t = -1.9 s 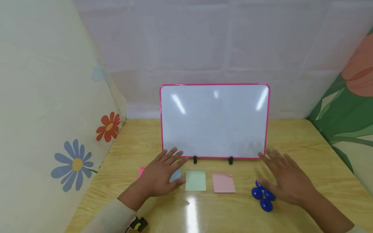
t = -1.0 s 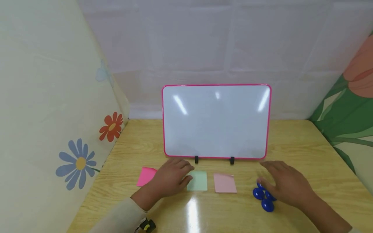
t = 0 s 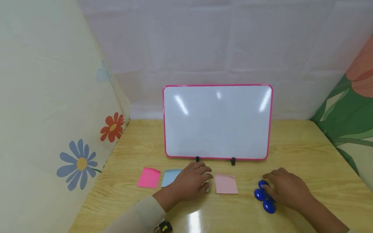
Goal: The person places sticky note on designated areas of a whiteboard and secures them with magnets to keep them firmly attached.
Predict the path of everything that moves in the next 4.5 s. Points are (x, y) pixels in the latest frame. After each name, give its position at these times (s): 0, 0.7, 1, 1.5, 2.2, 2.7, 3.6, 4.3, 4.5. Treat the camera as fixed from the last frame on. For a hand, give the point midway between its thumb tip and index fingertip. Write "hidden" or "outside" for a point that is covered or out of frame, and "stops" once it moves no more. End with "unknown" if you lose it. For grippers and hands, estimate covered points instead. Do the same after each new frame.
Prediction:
round blue magnet: (263, 185) (263, 185) (263, 185) (263, 185) (263, 183) (263, 183) (263, 184) (264, 180) (264, 175)
left hand: (204, 181) (208, 182) (208, 180) (209, 181) (210, 180) (209, 174) (206, 174) (212, 171) (213, 168)

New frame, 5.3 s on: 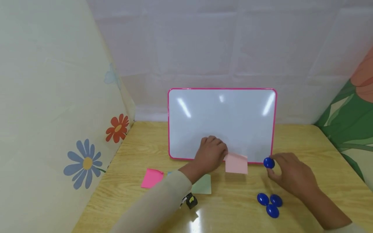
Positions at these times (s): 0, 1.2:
pale pink sticky note: (236, 164) (240, 148)
round blue magnet: (269, 163) (268, 149)
left hand: (220, 152) (224, 137)
right hand: (263, 165) (262, 151)

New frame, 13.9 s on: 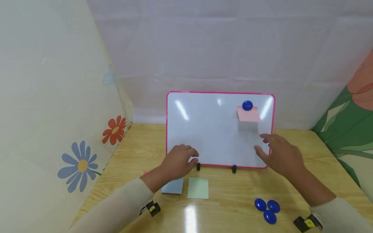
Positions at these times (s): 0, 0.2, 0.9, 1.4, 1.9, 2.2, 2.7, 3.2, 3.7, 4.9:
left hand: (191, 159) (191, 163) (188, 172) (187, 175) (186, 177) stops
right hand: (253, 144) (254, 147) (256, 156) (256, 162) (257, 169) (255, 175) (253, 188) (253, 201) (254, 209) (254, 208)

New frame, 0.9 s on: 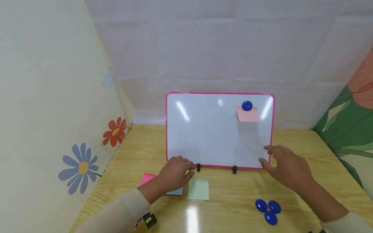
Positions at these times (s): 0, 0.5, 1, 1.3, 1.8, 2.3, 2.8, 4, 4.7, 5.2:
left hand: (189, 173) (188, 176) (186, 178) stops
right hand: (256, 156) (256, 163) (257, 170) (256, 175) (253, 189) (253, 202) (255, 209) (254, 209) (253, 208) (250, 202)

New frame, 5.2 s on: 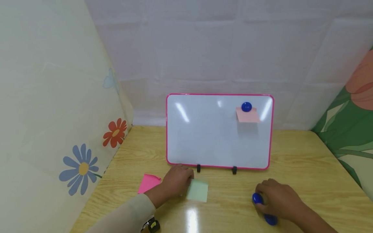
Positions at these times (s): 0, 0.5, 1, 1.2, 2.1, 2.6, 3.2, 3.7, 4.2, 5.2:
pale green sticky note: (198, 191) (200, 188) (203, 182) (204, 179) (207, 171) (209, 168) (210, 163) (211, 157) (211, 151) (212, 144)
round blue magnet: (258, 199) (257, 193) (255, 184) (254, 181) (250, 169) (247, 165) (245, 159) (243, 155) (241, 151) (238, 143)
left hand: (184, 179) (187, 176) (190, 171) (190, 169) (194, 162) (196, 158) (197, 153) (197, 147) (197, 142) (198, 135)
right hand: (250, 202) (249, 197) (247, 186) (246, 183) (244, 171) (241, 167) (239, 161) (237, 158) (235, 154) (233, 145)

